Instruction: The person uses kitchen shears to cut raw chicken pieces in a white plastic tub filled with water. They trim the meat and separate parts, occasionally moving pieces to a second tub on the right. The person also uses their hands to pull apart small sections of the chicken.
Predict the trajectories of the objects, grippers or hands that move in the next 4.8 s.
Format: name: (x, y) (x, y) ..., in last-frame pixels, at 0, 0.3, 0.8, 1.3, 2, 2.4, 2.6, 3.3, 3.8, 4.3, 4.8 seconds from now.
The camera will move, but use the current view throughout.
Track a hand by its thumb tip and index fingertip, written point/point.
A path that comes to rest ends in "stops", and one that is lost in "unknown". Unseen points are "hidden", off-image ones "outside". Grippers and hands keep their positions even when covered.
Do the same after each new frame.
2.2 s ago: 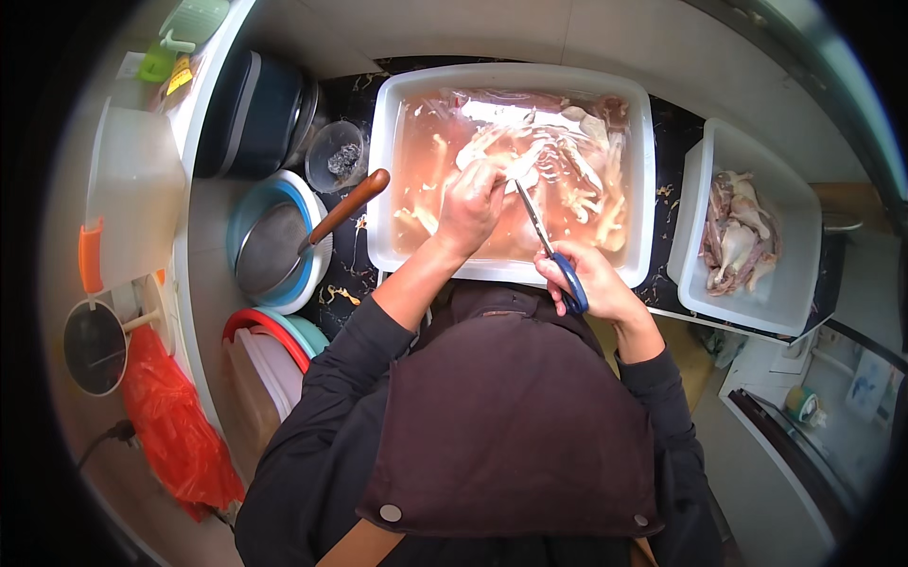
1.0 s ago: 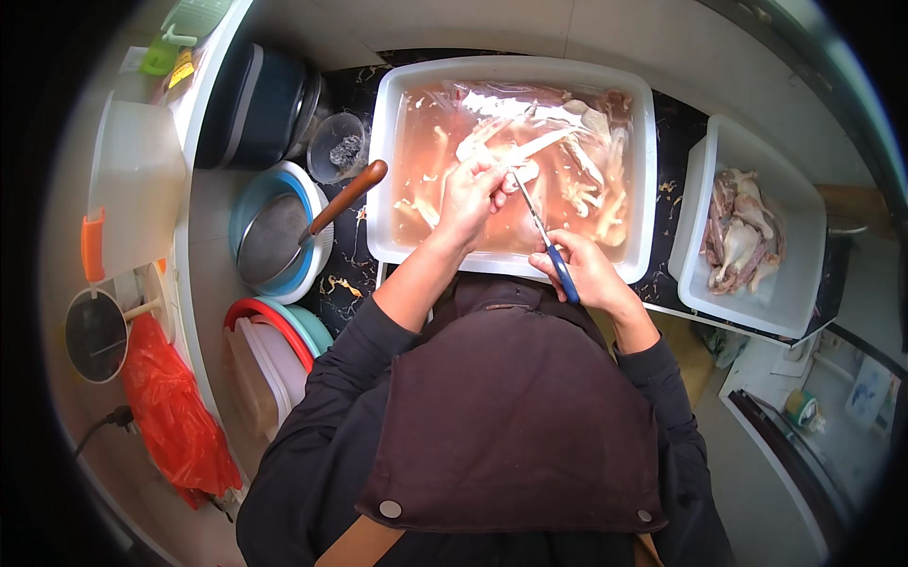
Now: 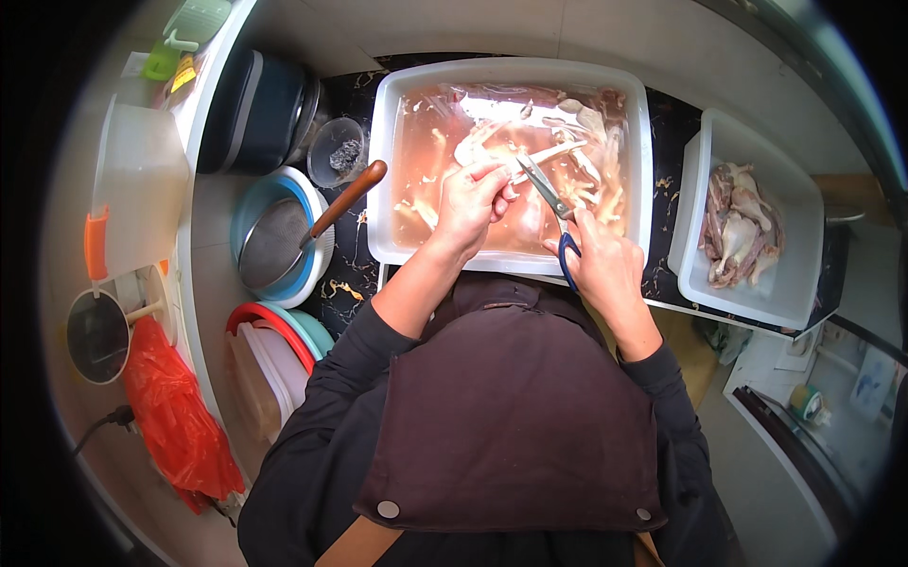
blue-handled kitchen shears: (562, 217) (563, 218) (563, 221) (555, 229) (551, 226) (555, 219) (555, 217) (554, 220) (547, 211) (545, 202) (539, 199)
raw chicken wing piece: (522, 166) (522, 169) (516, 175) (515, 184) (516, 182) (520, 179) (520, 181) (509, 182) (508, 170) (523, 151) (521, 148)
left hand: (506, 170)/(517, 172) (505, 173)/(515, 174) (503, 178)/(512, 181) (509, 186)/(511, 197) (505, 188)/(510, 194) (517, 192)/(522, 197) (520, 193)/(527, 194) (508, 180)/(512, 183) (511, 174)/(516, 173) (524, 165)/(539, 167) (523, 161)/(536, 167)
right hand: (554, 242)/(577, 221) (556, 241)/(583, 223) (559, 243)/(582, 216) (545, 248)/(570, 237) (539, 244)/(565, 238) (542, 239)/(570, 228) (544, 239)/(571, 230) (542, 242)/(565, 224) (535, 238)/(558, 217) (524, 221)/(550, 206) (520, 216)/(546, 205)

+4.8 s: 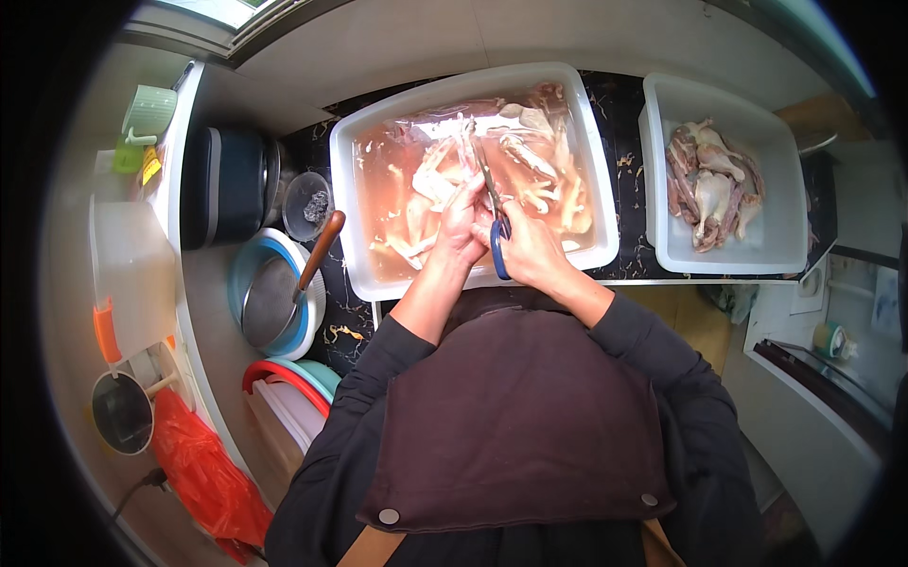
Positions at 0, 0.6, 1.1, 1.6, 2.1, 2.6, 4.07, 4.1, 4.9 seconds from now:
blue-handled kitchen shears: (495, 210) (525, 194) (539, 181) (544, 185) (536, 189) (526, 202) (523, 211) (523, 211) (514, 212)
raw chicken wing piece: (470, 164) (489, 165) (510, 177) (523, 194) (516, 185) (498, 184) (489, 198) stops
left hand: (475, 176)/(488, 179) (496, 184)/(500, 175) (506, 171)/(511, 166) (517, 180)/(521, 174) (515, 170)/(517, 171) (501, 172)/(499, 166) (494, 178)/(496, 174) stops
right hand: (478, 230)/(505, 213) (502, 203)/(511, 211) (517, 192)/(521, 193) (520, 198)/(524, 194) (517, 211)/(523, 203) (509, 226)/(531, 181) (504, 233)/(532, 216) stops

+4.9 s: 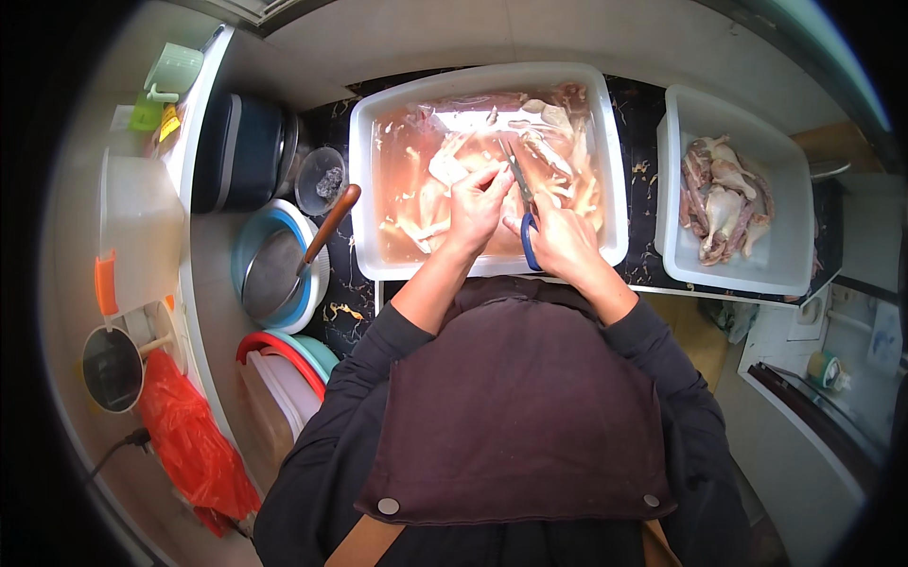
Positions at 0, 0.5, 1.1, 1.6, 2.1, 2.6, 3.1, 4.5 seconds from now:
blue-handled kitchen shears: (528, 204) (541, 198) (525, 213) (521, 214) (521, 215) (528, 218) (611, 242) (572, 217)
raw chicken wing piece: (506, 191) (494, 192) (489, 182) (488, 186) (488, 189) (493, 189) (505, 185) (700, 160)
left hand: (513, 174)/(514, 167) (493, 174)/(500, 173) (498, 175)/(499, 171) (493, 175)/(501, 173) (495, 180)/(504, 177) (497, 183)/(505, 178) (483, 154)/(499, 155) (531, 153)/(533, 159)
right hand: (513, 219)/(540, 210) (521, 217)/(547, 211) (508, 234)/(537, 220) (504, 237)/(535, 222) (506, 238)/(537, 223) (511, 236)/(540, 225) (593, 220)/(592, 226) (551, 225)/(558, 226)

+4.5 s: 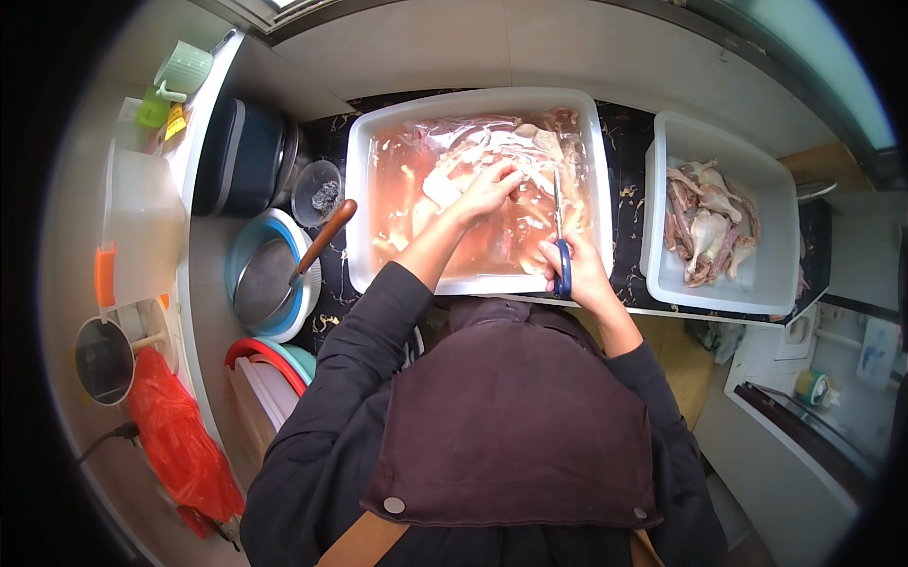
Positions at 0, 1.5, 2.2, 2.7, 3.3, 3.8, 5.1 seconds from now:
blue-handled kitchen shears: (560, 238) (536, 231) (536, 230) (526, 216) (541, 221) (511, 245) (512, 258)
raw chicken wing piece: (528, 170) (509, 220) (501, 222) (502, 224) (506, 195) (475, 192) (483, 189)
left hand: (523, 175)/(525, 181) (519, 206)/(525, 198) (507, 194)/(513, 187) (509, 194)/(515, 186) (489, 174)/(496, 174) (466, 200)/(465, 197) (465, 201)/(460, 198)
right hand: (539, 245)/(546, 247) (519, 254)/(544, 230) (516, 247)/(543, 230) (513, 234)/(537, 223) (524, 225)/(524, 234) (504, 247)/(503, 265) (496, 272)/(510, 281)

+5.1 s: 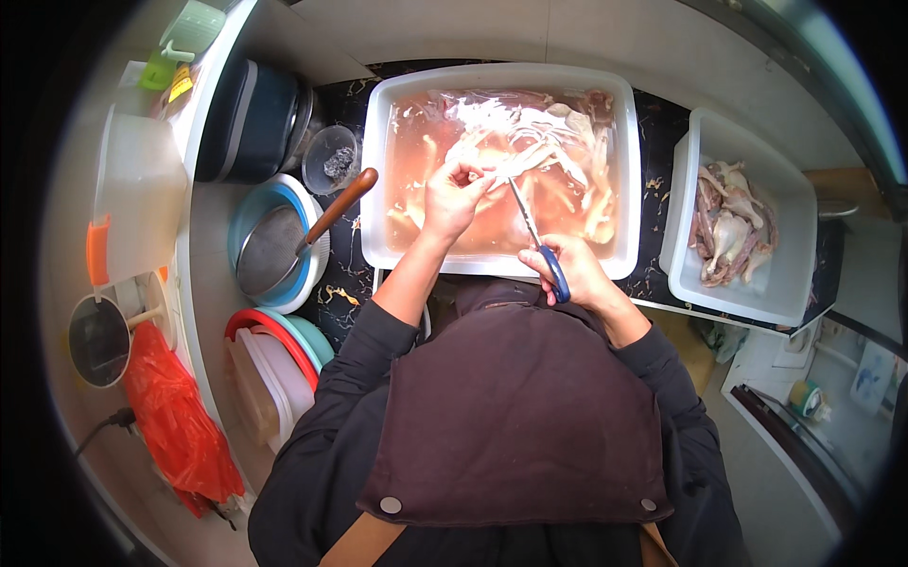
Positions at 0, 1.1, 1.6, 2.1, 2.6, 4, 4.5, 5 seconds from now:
blue-handled kitchen shears: (538, 242) (555, 225) (539, 205) (537, 208) (537, 213) (592, 183) (553, 217) (551, 219)
raw chicken wing piece: (511, 167) (507, 150) (506, 163) (506, 164) (509, 166) (549, 202) (533, 196) (533, 195)
left hand: (490, 178)/(486, 175) (501, 165)/(513, 173) (505, 173)/(530, 170) (505, 177)/(531, 171) (508, 180)/(524, 175) (541, 202)/(544, 200) (531, 186)/(536, 179) (529, 190)/(536, 181)
right hand: (520, 257)/(533, 266) (536, 248)/(554, 237) (531, 231)/(554, 209) (527, 234)/(551, 215) (528, 236)/(550, 219) (568, 196)/(582, 184) (534, 240)/(562, 221) (533, 243)/(561, 222)

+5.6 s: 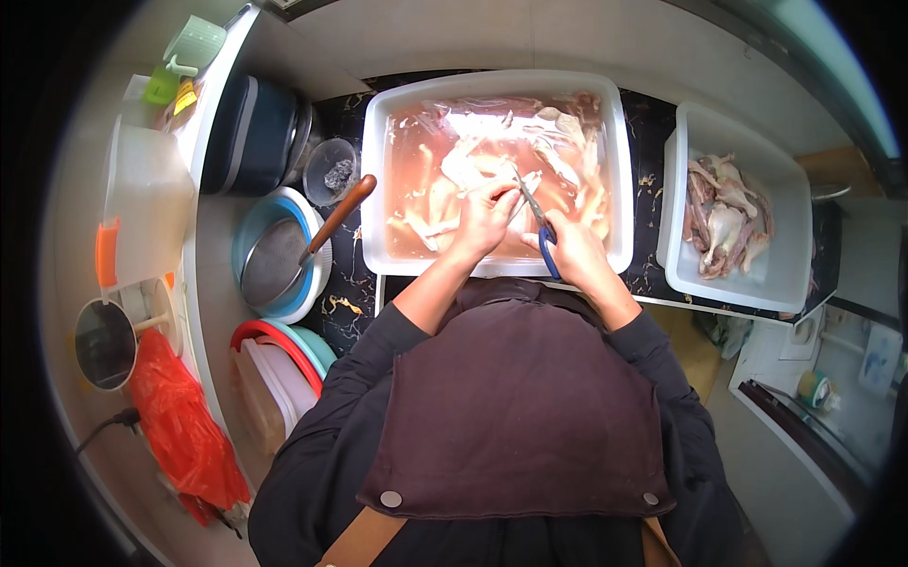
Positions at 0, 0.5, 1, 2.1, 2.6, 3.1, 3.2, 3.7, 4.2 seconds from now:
blue-handled kitchen shears: (543, 224) (555, 213) (555, 214) (567, 192) (561, 201) (561, 200) (561, 200) (559, 202) (544, 208)
raw chicken wing piece: (519, 198) (511, 186) (514, 189) (537, 196) (540, 209) (537, 209) (537, 209) (537, 210) (523, 200)
left hand: (516, 193)/(521, 185) (519, 184)/(517, 182) (513, 177)/(527, 180) (518, 186)/(535, 174) (529, 193)/(548, 192) (528, 195)/(546, 190) (528, 195)/(546, 190) (533, 198)/(538, 195) (517, 190)/(519, 185)
right hand: (526, 240)/(551, 229) (537, 224)/(548, 230) (536, 226)/(544, 226) (539, 210)/(551, 191) (534, 218)/(538, 195) (533, 217)/(537, 195) (534, 218)/(538, 196) (533, 220)/(540, 199) (534, 238)/(553, 210)

